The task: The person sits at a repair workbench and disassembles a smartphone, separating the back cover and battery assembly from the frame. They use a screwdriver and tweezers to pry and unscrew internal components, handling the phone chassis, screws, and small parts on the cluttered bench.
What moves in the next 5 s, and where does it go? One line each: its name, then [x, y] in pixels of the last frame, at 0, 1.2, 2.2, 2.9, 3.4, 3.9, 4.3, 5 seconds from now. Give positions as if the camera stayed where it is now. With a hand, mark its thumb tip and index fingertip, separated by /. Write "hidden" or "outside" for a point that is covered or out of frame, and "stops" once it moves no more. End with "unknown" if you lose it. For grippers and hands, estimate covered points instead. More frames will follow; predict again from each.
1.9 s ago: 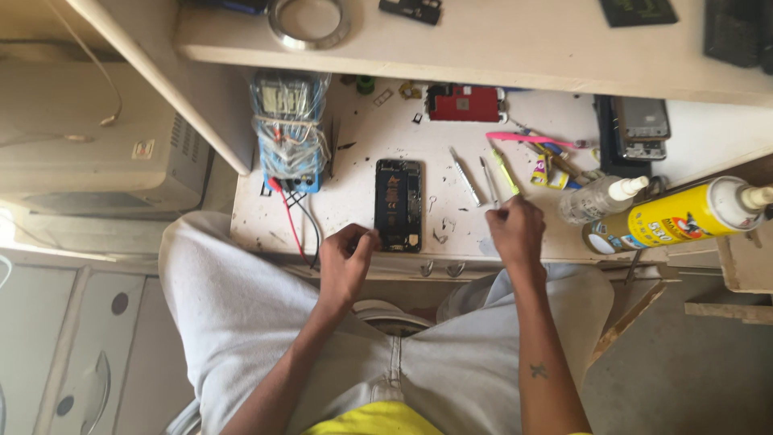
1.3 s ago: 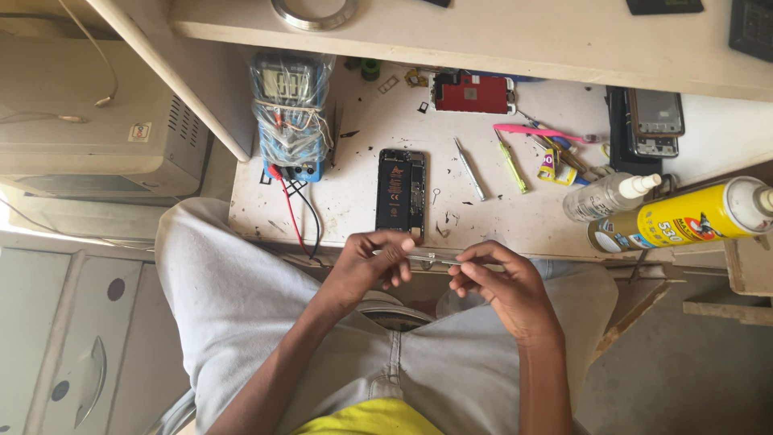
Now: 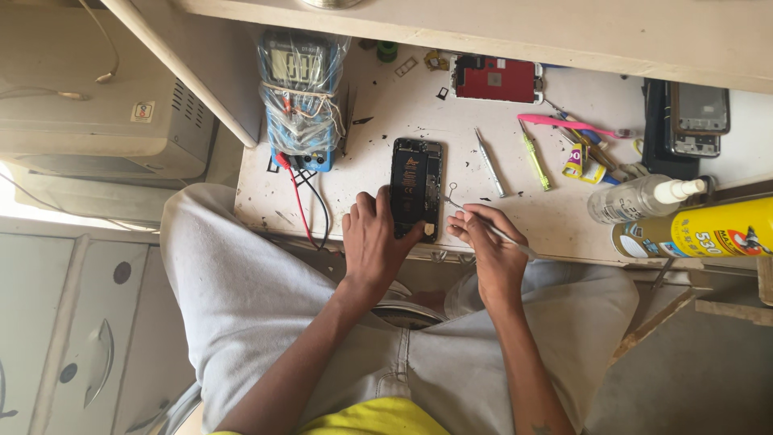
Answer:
thin metal pry tool: [486, 225] [472, 236] [479, 217] [483, 201] [478, 204] [477, 209] [497, 214] [471, 207]
left hand: [422, 226]/[385, 188] [423, 227]/[385, 190] [421, 225]/[385, 189] [418, 224]/[384, 188] [415, 226]/[381, 190] [417, 225]/[380, 198] [414, 226]/[398, 225] [405, 223]/[392, 221]
right hand: [470, 216]/[465, 210] [452, 220]/[450, 214] [461, 208]/[454, 205] [475, 199]/[463, 196] [472, 202]/[461, 201] [467, 208]/[455, 206] [480, 209]/[471, 208] [455, 199]/[446, 193]

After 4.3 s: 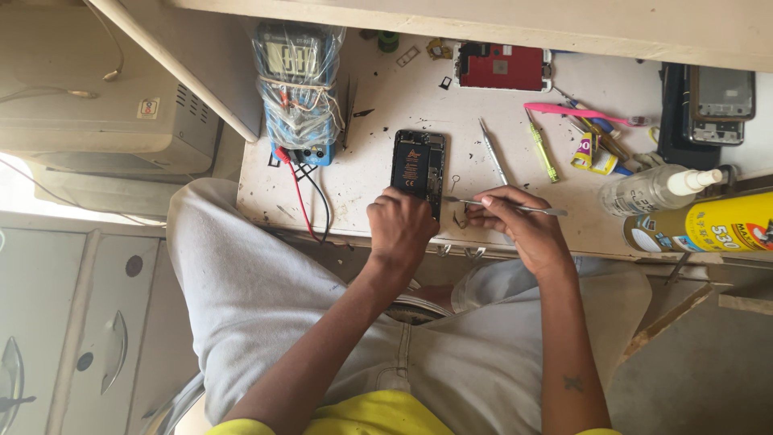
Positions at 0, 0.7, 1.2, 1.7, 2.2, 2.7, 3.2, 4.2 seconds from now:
black phone battery with orange print: [411, 178] [407, 177] [409, 177] [409, 176] [412, 174] [403, 224] [384, 219] [392, 269]
thin metal pry tool: [505, 207] [479, 200] [464, 168] [478, 186] [480, 193] [473, 206] [509, 197] [530, 198]
left hand: [421, 219]/[405, 218] [412, 216]/[398, 215] [408, 222]/[397, 220] [432, 219]/[405, 211] [433, 212]/[393, 193] [403, 225]/[406, 212] [390, 221]/[392, 184] [386, 241]/[379, 233]
right hand: [488, 202]/[478, 200] [461, 192]/[453, 186] [439, 173]/[438, 176] [463, 184]/[452, 179] [470, 189]/[456, 183] [472, 206]/[457, 200] [510, 193]/[495, 187] [531, 182]/[529, 201]

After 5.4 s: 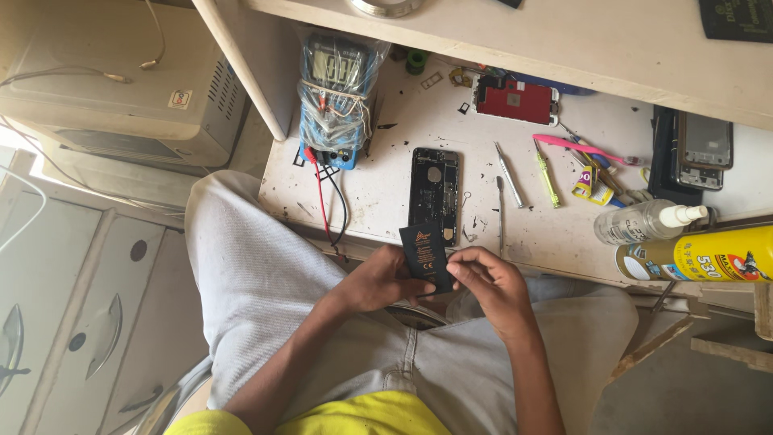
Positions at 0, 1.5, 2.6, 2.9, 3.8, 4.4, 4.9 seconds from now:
opened black smartphone chassis: [434, 198] [434, 198] [434, 198] [434, 198] [440, 198] [441, 201] [418, 214]
black phone battery with orange print: [426, 259] [373, 215] [378, 202] stops
left hand: [430, 291]/[439, 281] [374, 220]/[369, 220] [404, 254]/[404, 228] [418, 249]/[413, 239] [422, 213]/[407, 229] [417, 209]/[408, 223] [417, 213]/[419, 198]
right hand: [453, 269]/[450, 265] [463, 252]/[448, 253] [464, 252]/[452, 254] [463, 236]/[469, 226] [457, 237]/[459, 227] [455, 242]/[459, 231] [445, 246]/[445, 238]

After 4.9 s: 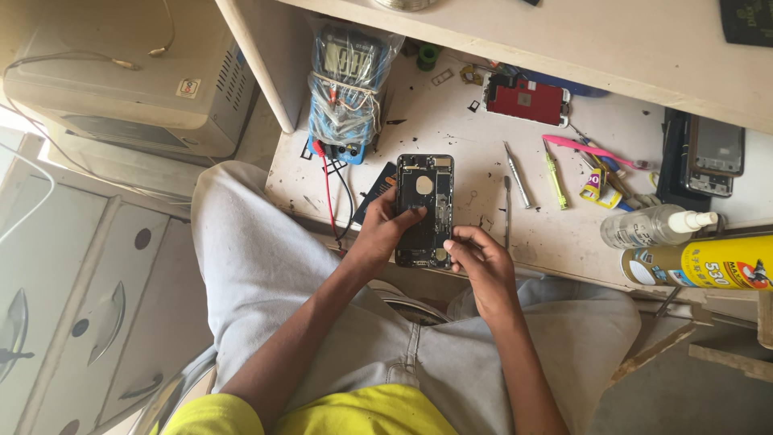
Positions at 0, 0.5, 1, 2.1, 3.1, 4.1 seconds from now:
left hand: [422, 211]/[424, 196] [429, 217]/[424, 197] [432, 219]/[426, 201] [436, 220]/[427, 198] [436, 225]/[424, 194] [432, 230]/[423, 189]

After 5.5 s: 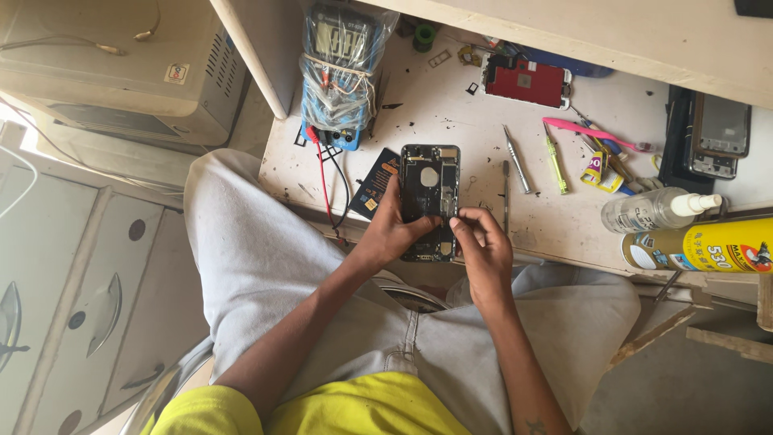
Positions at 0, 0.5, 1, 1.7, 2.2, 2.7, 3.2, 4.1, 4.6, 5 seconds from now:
right hand: [455, 222]/[455, 216] [448, 224]/[458, 219] [453, 227]/[462, 219] [453, 227]/[461, 215] [450, 228]/[457, 219] [449, 227]/[454, 222] [438, 231]/[447, 222] [445, 227]/[442, 228] [444, 231]/[442, 230] [440, 233]/[439, 233]

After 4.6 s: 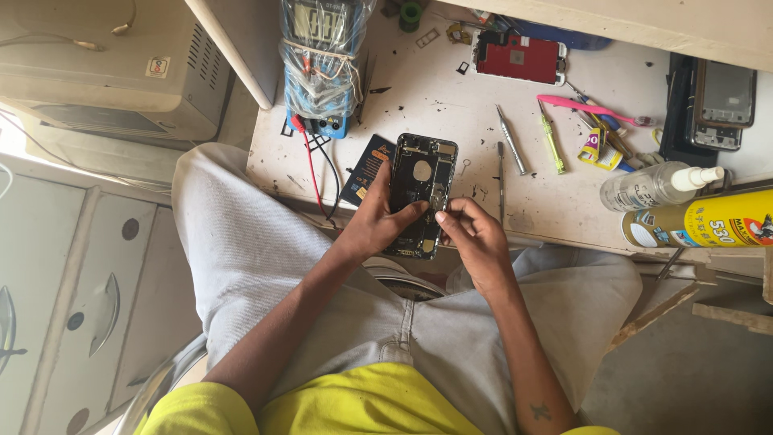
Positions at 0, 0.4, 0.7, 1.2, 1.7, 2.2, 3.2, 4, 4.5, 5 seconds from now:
opened black smartphone chassis: [419, 196] [418, 197] [418, 197] [422, 194] [421, 194] [422, 194] [419, 195] [446, 167] [447, 170] [439, 179]
left hand: [424, 207]/[415, 166] [422, 208]/[411, 169] [423, 207]/[411, 167] [423, 206]/[413, 174] [423, 204]/[412, 169] [428, 210]/[416, 168] [425, 208]/[414, 167] [421, 179]/[422, 147] [421, 181]/[422, 151] [415, 147]/[420, 136]
right hand: [441, 217]/[439, 216] [437, 219]/[437, 219] [438, 220]/[437, 220] [440, 217]/[438, 217] [440, 217]/[438, 218] [445, 216]/[440, 215] [440, 216]/[436, 215] [463, 189]/[466, 177] [461, 190]/[466, 185] [461, 194]/[465, 188]

